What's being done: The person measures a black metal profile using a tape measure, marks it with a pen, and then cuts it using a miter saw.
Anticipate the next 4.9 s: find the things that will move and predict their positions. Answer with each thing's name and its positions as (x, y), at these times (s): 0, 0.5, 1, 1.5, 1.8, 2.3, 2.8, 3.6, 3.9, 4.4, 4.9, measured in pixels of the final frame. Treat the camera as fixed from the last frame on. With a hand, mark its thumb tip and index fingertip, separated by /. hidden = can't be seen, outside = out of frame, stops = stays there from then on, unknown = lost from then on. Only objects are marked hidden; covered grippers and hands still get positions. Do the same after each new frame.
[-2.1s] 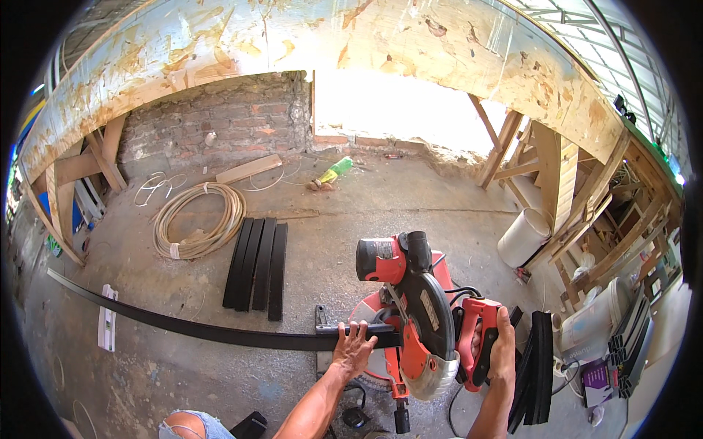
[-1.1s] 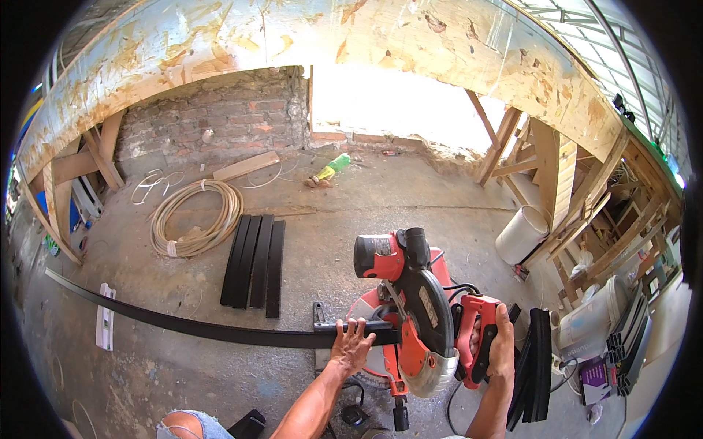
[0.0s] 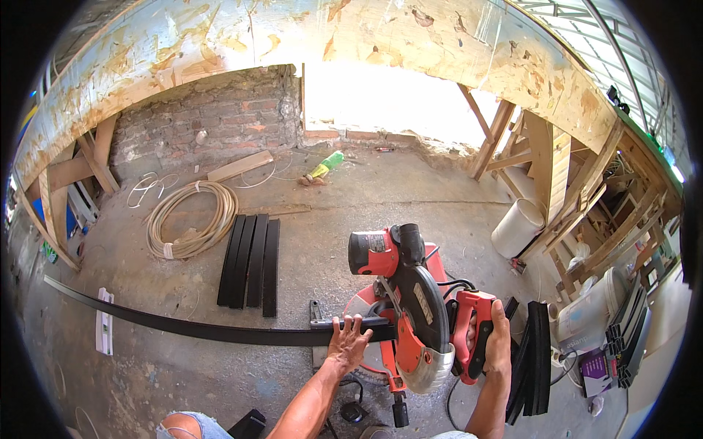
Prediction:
right hand: (502, 300)/(474, 320) (504, 302)/(471, 317) (503, 305)/(470, 313) (504, 304)/(470, 311) (503, 306)/(473, 325) (503, 308)/(471, 327) (502, 308)/(472, 329) (502, 312)/(471, 330) stops

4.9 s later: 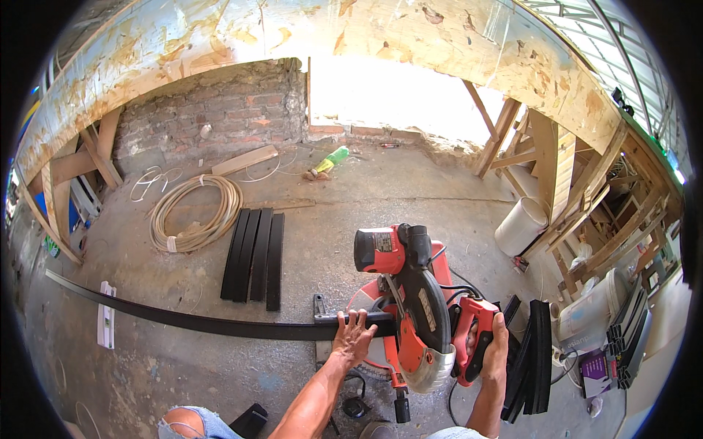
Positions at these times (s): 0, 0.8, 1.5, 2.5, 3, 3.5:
right hand: (505, 313)/(475, 329) (504, 313)/(475, 329) (502, 319)/(473, 333) (505, 318)/(473, 333) (503, 322)/(473, 335) (502, 327)/(472, 338)

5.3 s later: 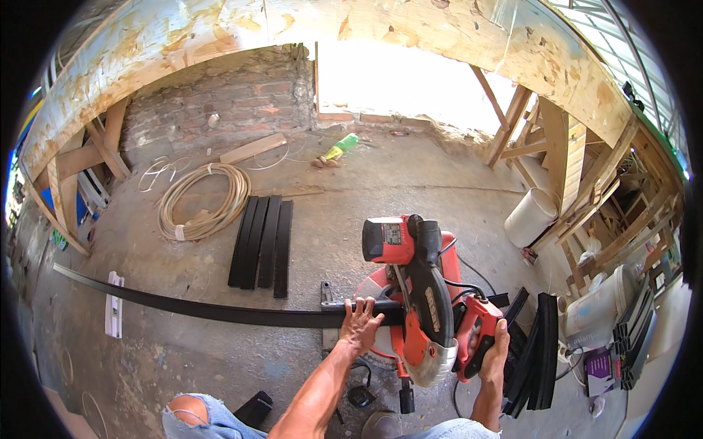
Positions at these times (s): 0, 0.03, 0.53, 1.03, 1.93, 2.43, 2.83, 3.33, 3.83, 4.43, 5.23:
red and black miter saw: (421, 297) (421, 298) (420, 298) (420, 298) (422, 300) (432, 285) (440, 271) (424, 265) stops
long black metal profile: (226, 314) (226, 314) (227, 314) (227, 314) (225, 311) (238, 311) (233, 311) (207, 308) (201, 331) (199, 351) (193, 343)
short black metal profile: (492, 301) (492, 301) (492, 301) (492, 301) (492, 301) (492, 301) (492, 301) (492, 301) (454, 308) (512, 326) (434, 340)
left hand: (372, 326)/(379, 318) (372, 326)/(379, 318) (371, 327)/(379, 318) (372, 326)/(378, 318) (372, 328)/(377, 317) (369, 328)/(375, 314) (361, 332)/(369, 317) (278, 328)/(282, 302) (269, 360)/(276, 341) (268, 389)/(279, 368) (377, 386)/(372, 342)
right hand: (509, 320)/(478, 331) (509, 320)/(478, 331) (506, 326)/(475, 335) (507, 326)/(474, 335) (500, 337)/(470, 342) (503, 255)/(486, 271) (502, 210)/(483, 226) (515, 235)/(503, 233) (480, 300)/(474, 312) (529, 321)/(530, 316) (397, 372)/(411, 349)

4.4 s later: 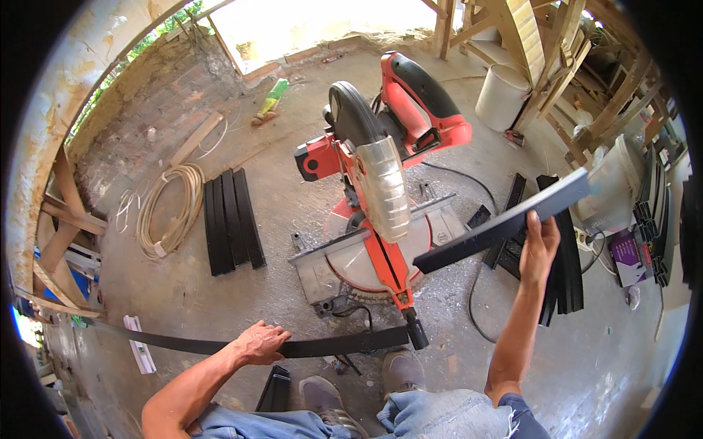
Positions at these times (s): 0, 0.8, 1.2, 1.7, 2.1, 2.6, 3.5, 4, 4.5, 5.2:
short black metal profile: (503, 225) (345, 283) (143, 275) (111, 302) (105, 288) (114, 264) (124, 263) (130, 267) (132, 274) (158, 271)
black and yellow tape measure: (367, 340) (367, 340) (367, 340) (367, 340) (365, 319) (235, 231) (316, 245) (295, 254) (281, 263) (256, 258)
left hand: (281, 361)/(285, 337) (326, 346)/(305, 294) (206, 280)/(199, 265) (180, 261)/(175, 252) (156, 251)/(160, 253) (182, 222)/(198, 220) (152, 225)/(161, 231) (116, 259)/(142, 231) (107, 270)/(137, 236) (84, 311)/(100, 272)
right hand: (529, 213)/(530, 205) (337, 328)/(338, 297) (351, 308)/(331, 308) (393, 325)/(362, 333) (368, 333)/(370, 304) (230, 269)/(242, 216) (318, 264)/(302, 230) (301, 267)/(284, 240) (289, 275)/(269, 245) (263, 275)/(235, 236)

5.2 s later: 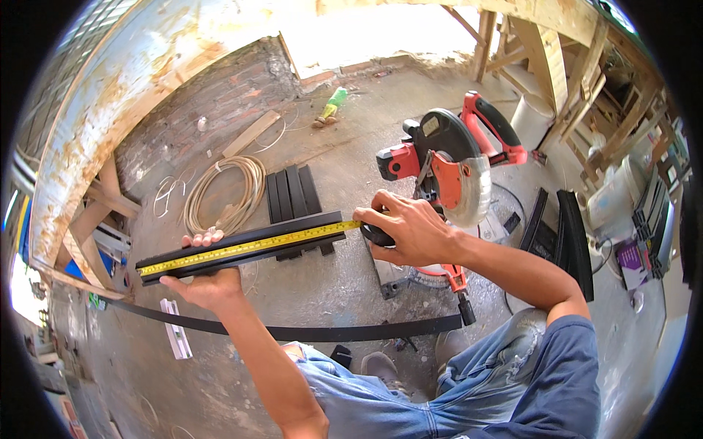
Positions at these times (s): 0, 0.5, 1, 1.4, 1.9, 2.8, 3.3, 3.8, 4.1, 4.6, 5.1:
short black metal profile: (242, 248) (241, 249) (240, 248) (239, 248) (239, 247) (251, 252) (305, 253) (370, 260) (372, 258) (371, 257) (377, 258)
black and yellow tape measure: (377, 232) (373, 230) (372, 231) (370, 231) (371, 233) (433, 288) (424, 299) (415, 309) stops
left hand: (156, 281)/(187, 241) (156, 279)/(183, 243) (158, 279)/(184, 244) (158, 279)/(184, 244) (158, 279)/(185, 243) (169, 277)/(195, 245) (250, 251)/(261, 243) (322, 267)/(326, 266) (332, 264)/(336, 262) (334, 263)/(336, 264) (409, 260)/(416, 245)
right hand: (376, 247)/(359, 213) (374, 242)/(354, 212) (372, 243)/(353, 213) (371, 244)/(352, 212) (372, 244)/(352, 213) (424, 303)/(421, 279) (405, 310)/(410, 295) (420, 251)/(416, 257) (420, 248)/(416, 256) (417, 247)/(414, 255) (420, 247)/(419, 257)

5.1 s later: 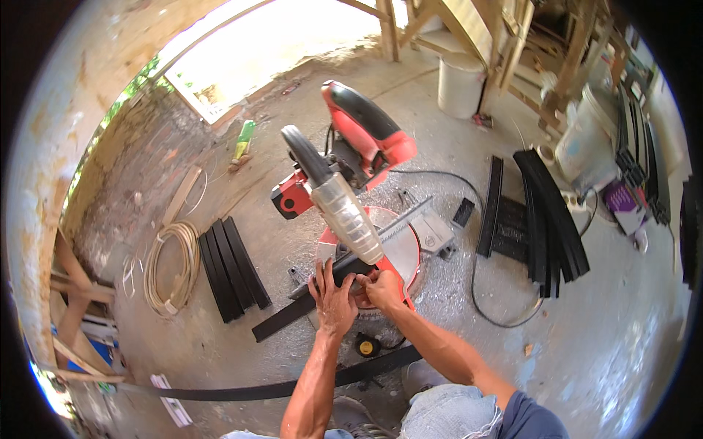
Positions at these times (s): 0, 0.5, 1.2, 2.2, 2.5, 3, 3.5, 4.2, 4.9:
red and black miter saw: (349, 209) (349, 209) (365, 228) (369, 234) (370, 234) (370, 234) (373, 235) (374, 235) (372, 230)
left hand: (349, 294)/(351, 276) (359, 288)/(356, 277) (366, 282)/(361, 273) (365, 281)/(360, 266) (366, 282)/(360, 263) (366, 281)/(360, 263) (365, 281)/(359, 263) (365, 281)/(359, 263) (367, 283)/(360, 269)
right hand: (359, 275)/(362, 286) (455, 122)/(450, 128) (420, 193)/(424, 139) (434, 221)/(454, 172) (434, 221)/(454, 172) (433, 221)/(453, 173) (436, 226)/(457, 178) (441, 220)/(457, 182) (454, 163)/(439, 204)

